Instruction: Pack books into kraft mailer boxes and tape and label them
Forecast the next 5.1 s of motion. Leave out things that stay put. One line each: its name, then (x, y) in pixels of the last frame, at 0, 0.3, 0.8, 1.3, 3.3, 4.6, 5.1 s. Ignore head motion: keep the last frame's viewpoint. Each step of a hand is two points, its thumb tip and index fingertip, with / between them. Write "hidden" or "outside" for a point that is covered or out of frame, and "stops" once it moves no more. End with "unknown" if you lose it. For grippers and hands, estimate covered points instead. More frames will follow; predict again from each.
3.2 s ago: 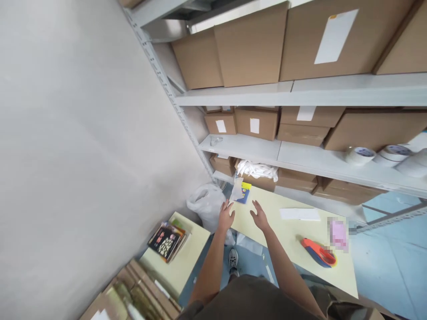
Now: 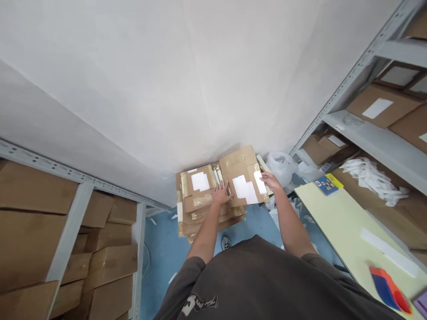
kraft mailer box with white labels: (243, 176) (263, 172) (325, 174) (361, 190) (347, 206) (342, 215) (339, 212)
left hand: (233, 195)/(227, 182) (250, 184)/(245, 177) (306, 176)/(301, 168) (338, 180)/(339, 174) (348, 193)/(343, 184) (343, 201)/(353, 197) (345, 198)/(340, 192)
right hand: (258, 179)/(261, 176) (287, 179)/(287, 176) (371, 203)/(370, 190) (409, 225)/(412, 216) (382, 221)/(381, 222) (361, 228)/(381, 237) (358, 225)/(362, 226)

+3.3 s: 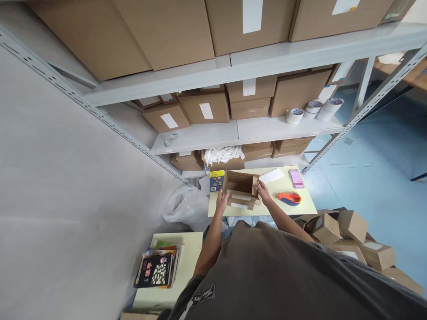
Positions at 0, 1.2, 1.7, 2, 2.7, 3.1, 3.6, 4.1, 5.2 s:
kraft mailer box with white labels: (241, 189) (246, 195) (244, 194) (245, 193) (252, 193) (252, 194) (251, 194) hidden (254, 197)
orange and blue tape dispenser: (289, 198) (289, 198) (289, 198) (289, 198) (285, 195) (286, 195) (267, 185) (259, 189) (257, 187)
left hand: (229, 192)/(222, 185) (236, 192)/(236, 182) (235, 188)/(230, 184) (234, 189)/(230, 187) (240, 186)/(234, 185) stops
right hand: (255, 184)/(256, 179) (258, 195)/(266, 185) (256, 194)/(257, 188) (258, 194)/(258, 184) (291, 200)/(289, 193) (287, 199)/(287, 197) (268, 188)/(269, 184) (260, 192)/(261, 189) (257, 186)/(264, 189)

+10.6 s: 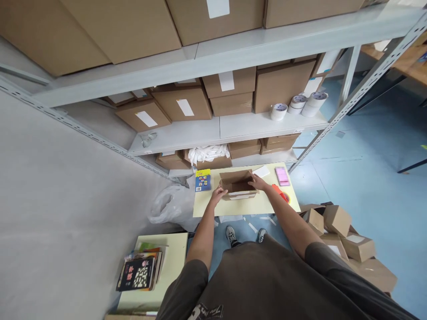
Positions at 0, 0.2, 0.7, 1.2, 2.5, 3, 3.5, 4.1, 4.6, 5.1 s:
blue and yellow book: (203, 180) (203, 180) (203, 180) (203, 180) (204, 180) (204, 181) (192, 177) (235, 176) (239, 184) (238, 185)
clear plastic wrap: hidden hidden hidden hidden (193, 182) (201, 184) (192, 179) (237, 178) (241, 184) (240, 185)
left hand: (229, 190)/(226, 190) (233, 199)/(230, 190) (235, 199)/(232, 199) (235, 199)/(232, 198) (205, 190)/(207, 186) (197, 186)/(198, 184) (187, 182)/(185, 180) (228, 186)/(228, 185) (240, 196)/(239, 195) (235, 194)/(236, 187)
right hand: (250, 180)/(253, 171) (248, 183)/(249, 169) (250, 186)/(250, 175) (251, 185)/(250, 176) (210, 182)/(213, 179) (209, 184)/(212, 182) (197, 176)/(201, 175) (244, 171)/(240, 170) (243, 171)/(239, 166) (246, 190)/(243, 183)

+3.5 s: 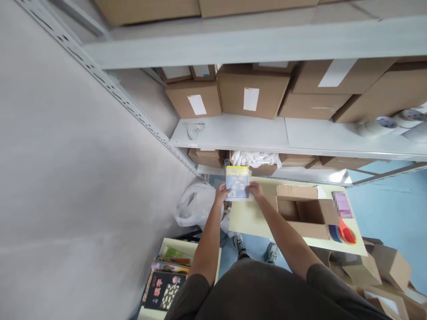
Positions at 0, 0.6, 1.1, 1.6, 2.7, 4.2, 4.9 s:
blue and yellow book: (238, 182) (303, 197) (302, 207) (298, 206) (304, 212) hidden hidden
clear plastic wrap: (238, 186) (305, 200) (305, 207) (300, 207) hidden hidden hidden
kraft mailer box with white labels: (302, 211) (302, 211) (302, 211) (302, 211) (303, 208) (289, 210) (287, 210)
orange and blue tape dispenser: (342, 232) (342, 232) (342, 232) (342, 232) (342, 232) (342, 232) (340, 221)
left hand: (233, 188)/(228, 185) (297, 210)/(293, 207) (306, 224)/(299, 220) (296, 218)/(295, 208) (295, 230)/(286, 211) (275, 202)/(274, 196) unknown
right hand: (245, 183)/(247, 183) (315, 194)/(308, 190) (309, 192)/(302, 183) (308, 215)/(302, 205) (330, 217)/(329, 210) (309, 219)/(305, 204) (342, 223)/(344, 211)

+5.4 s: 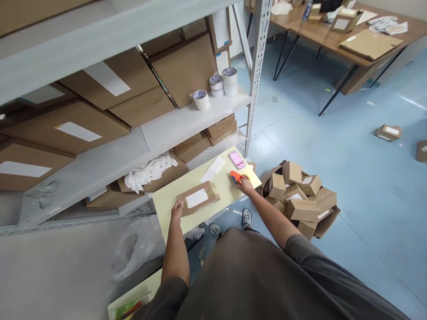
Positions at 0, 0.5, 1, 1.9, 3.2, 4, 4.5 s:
orange and blue tape dispenser: (238, 179) (239, 177) (201, 193) (204, 193) (199, 191) (211, 189) (214, 189)
right hand: (238, 185)/(238, 181) (237, 184)/(237, 180) (195, 204)/(198, 198) (197, 206)/(199, 201) (188, 201)/(198, 195) (201, 201)/(209, 194) (200, 200)/(209, 194)

